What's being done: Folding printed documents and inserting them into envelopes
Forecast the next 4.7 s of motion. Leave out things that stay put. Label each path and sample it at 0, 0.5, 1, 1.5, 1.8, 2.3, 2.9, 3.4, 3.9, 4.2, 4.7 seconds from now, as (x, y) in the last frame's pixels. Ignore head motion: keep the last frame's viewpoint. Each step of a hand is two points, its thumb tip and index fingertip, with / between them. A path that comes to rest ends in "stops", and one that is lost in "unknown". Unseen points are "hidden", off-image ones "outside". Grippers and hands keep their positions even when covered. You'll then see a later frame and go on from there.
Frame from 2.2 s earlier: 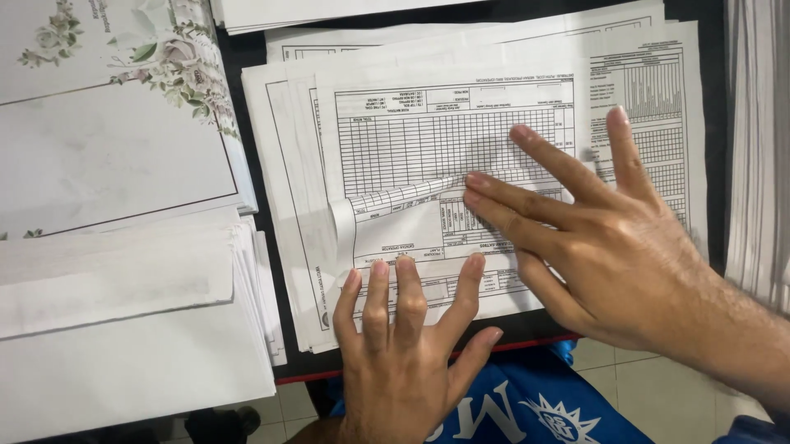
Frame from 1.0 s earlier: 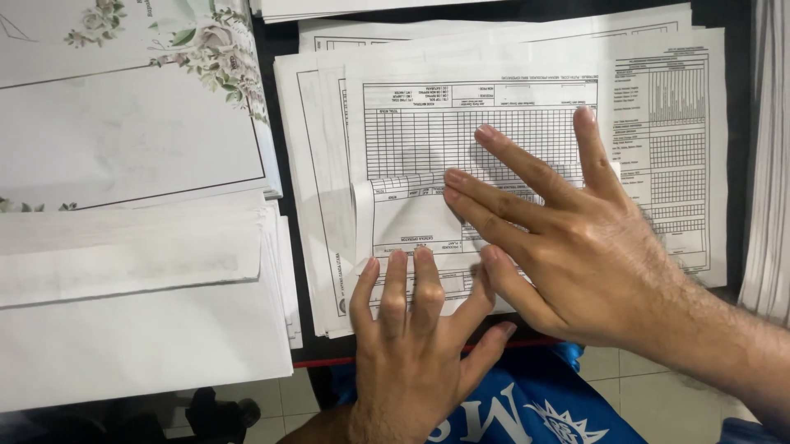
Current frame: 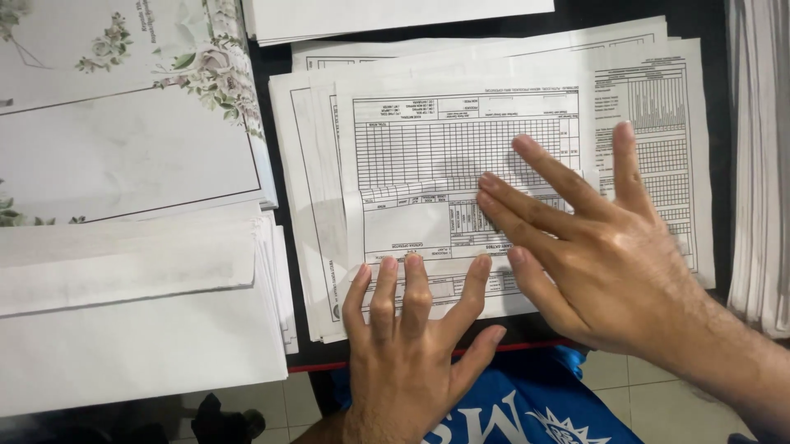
left hand: (503, 326)/(483, 261) (498, 325)/(472, 271) (498, 316)/(450, 266) (499, 320)/(467, 266) (503, 328)/(485, 261) (455, 269)/(462, 197) (416, 259)/(408, 182) (424, 276)/(427, 220) (413, 265)/(405, 191) (401, 262)/(392, 190) (368, 262)/(352, 197)
right hand: (513, 256)/(483, 197) (472, 254)/(436, 203) (376, 266)/(353, 205) (415, 259)/(388, 192) (537, 239)/(517, 185) (567, 251)/(562, 183) (602, 238)/(581, 173) (448, 278)/(421, 209) (534, 255)/(530, 175) (594, 243)/(603, 162) (592, 242)/(602, 161)

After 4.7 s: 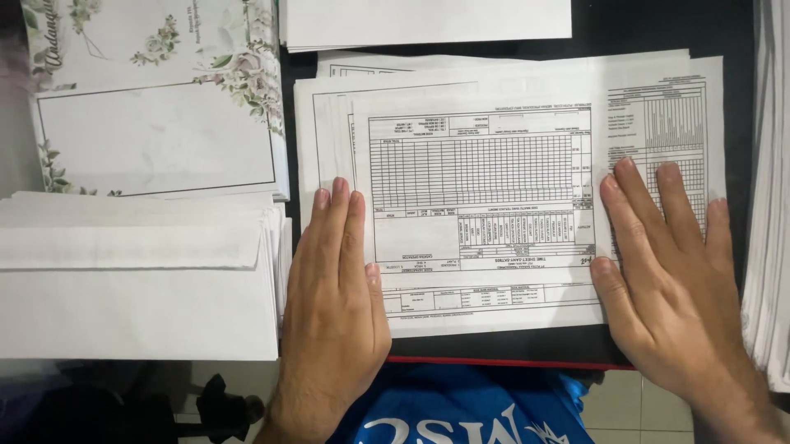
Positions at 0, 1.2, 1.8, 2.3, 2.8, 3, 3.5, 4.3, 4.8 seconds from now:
printed grid form sheet: (481, 189) (474, 204) (580, 300) (517, 295) (526, 274) (507, 267) (498, 277) stops
left hand: (368, 264)/(356, 195) (454, 283)/(447, 280) (428, 290)/(447, 258) (466, 398)/(505, 342) (434, 300)/(426, 254) (432, 289)/(428, 245) (502, 313)/(510, 299) (506, 316)/(516, 298) (506, 319)/(513, 296)
right hand: (599, 260)/(610, 179) (583, 294)/(591, 236) (722, 300)/(788, 200) (665, 286)/(621, 259) (650, 376)/(678, 362) (562, 336)/(588, 289) (555, 319)/(577, 292) (555, 318)/(576, 282) (555, 317)/(577, 279)

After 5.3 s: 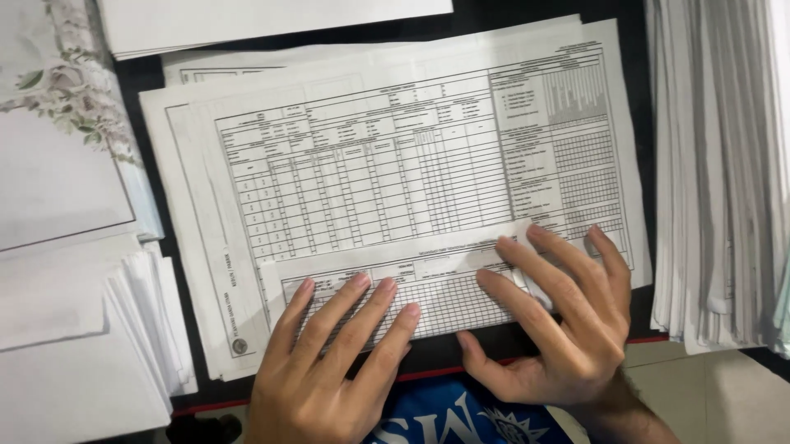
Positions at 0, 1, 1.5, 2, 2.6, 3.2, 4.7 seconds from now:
printed grid form sheet: (405, 291) (403, 290) (405, 288) (408, 288) (391, 297) (392, 301) (372, 306)
left hand: (414, 333)/(416, 313) (396, 345)/(354, 298) (397, 343)/(358, 297) (398, 353)/(350, 282) (317, 334)/(344, 284) (310, 341)/(349, 293) (285, 344)/(343, 288)
right hand: (460, 332)/(479, 276) (447, 333)/(465, 268) (449, 333)/(466, 264) (449, 333)/(468, 263) (425, 330)/(466, 272) (388, 385)/(441, 251) (398, 337)/(507, 321)

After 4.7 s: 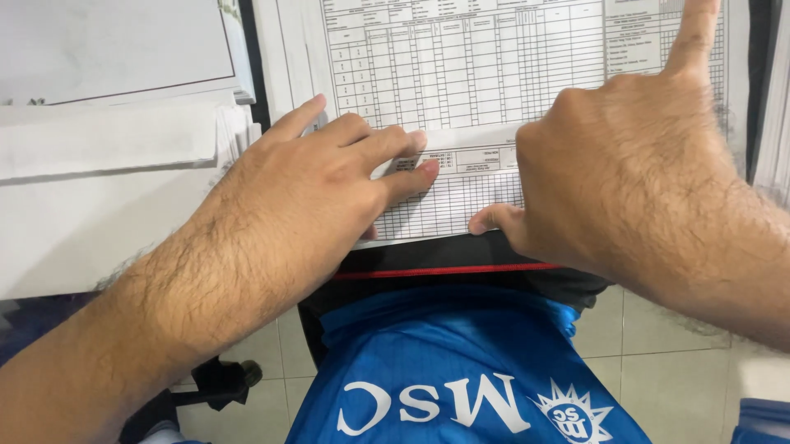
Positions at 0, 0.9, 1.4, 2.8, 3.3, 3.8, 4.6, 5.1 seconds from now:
printed grid form sheet: (457, 187) (480, 184) (473, 176) (480, 155) (475, 152) (485, 148) (481, 158) (472, 150)
left hand: (361, 225)/(427, 169) (353, 228)/(409, 162) (375, 240)/(384, 131) (382, 219)/(345, 120) (375, 226)/(342, 129) (377, 222)/(341, 127) (379, 221)/(343, 127) (511, 204)/(518, 93)
right hand: (480, 220)/(602, 204) (614, 219)/(656, 129) (611, 221)/(651, 108) (547, 135)/(574, 42) (369, 234)/(345, 135) (376, 223)/(352, 126) (560, 161)/(567, 64) (571, 155)/(577, 59)

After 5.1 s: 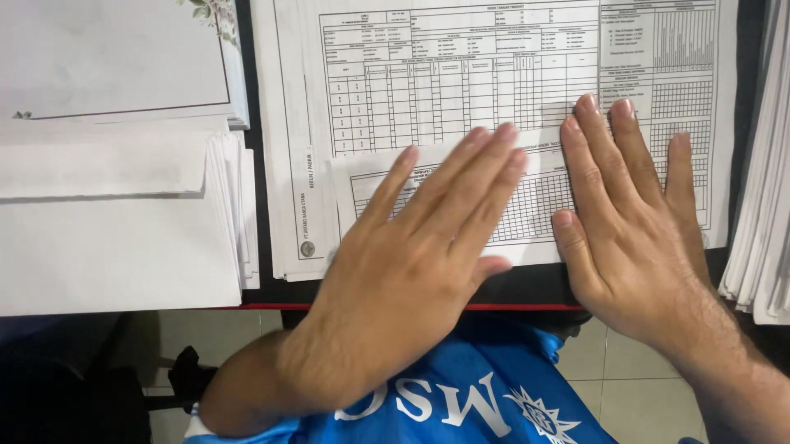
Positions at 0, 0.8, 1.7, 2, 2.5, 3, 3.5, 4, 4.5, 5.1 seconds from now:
printed grid form sheet: (463, 200) (472, 197) (465, 194) (462, 197) (472, 191) (475, 191) (473, 193) (483, 190) (474, 192) (482, 220)
left hand: (499, 255)/(510, 155) (376, 241)/(359, 149) (360, 239)/(341, 155) (360, 240)/(337, 156) (358, 240)/(341, 156) (359, 240)/(343, 153) (416, 229)/(400, 143) (396, 234)/(398, 149) (392, 237)/(356, 143) (402, 273)/(428, 248)
right hand: (559, 213)/(570, 120) (557, 209)/(575, 114) (555, 212)/(571, 118) (545, 209)/(569, 116) (384, 246)/(364, 157) (508, 220)/(504, 132) (562, 214)/(572, 121) (604, 208)/(617, 120) (607, 205)/(588, 137) (564, 272)/(593, 172)

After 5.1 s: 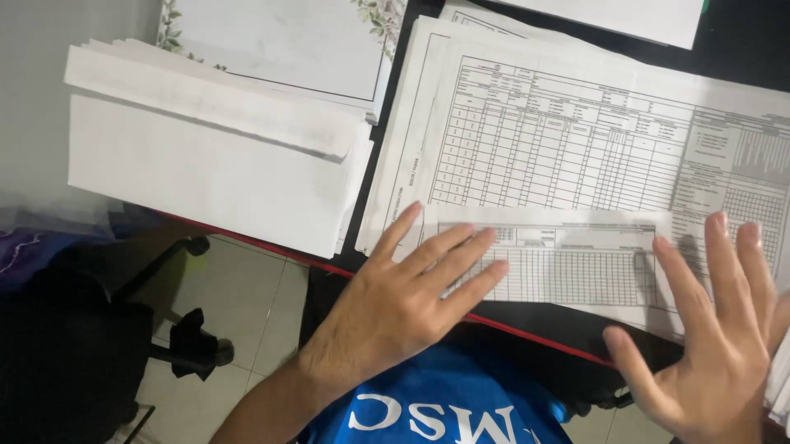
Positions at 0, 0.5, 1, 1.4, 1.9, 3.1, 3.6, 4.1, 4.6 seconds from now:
printed grid form sheet: (549, 257) (570, 290) (649, 296) (767, 404) (761, 345) (650, 322) (635, 313) (623, 309) (617, 326)
white envelope: (611, 15) (611, 15) (611, 15) outside hidden (594, 338) (574, 322) (568, 323) (555, 302)
left hand: (464, 282)/(501, 264) (504, 320)/(508, 313) (563, 72)/(606, 1) outside unknown
right hand: (610, 326)/(660, 245) (554, 351)/(568, 308) (705, 352)/(691, 306) outside/(777, 377) (737, 386)/outside (637, 385)/(685, 290) (656, 359)/(652, 308) (651, 342)/(634, 337) (649, 333)/(634, 335)

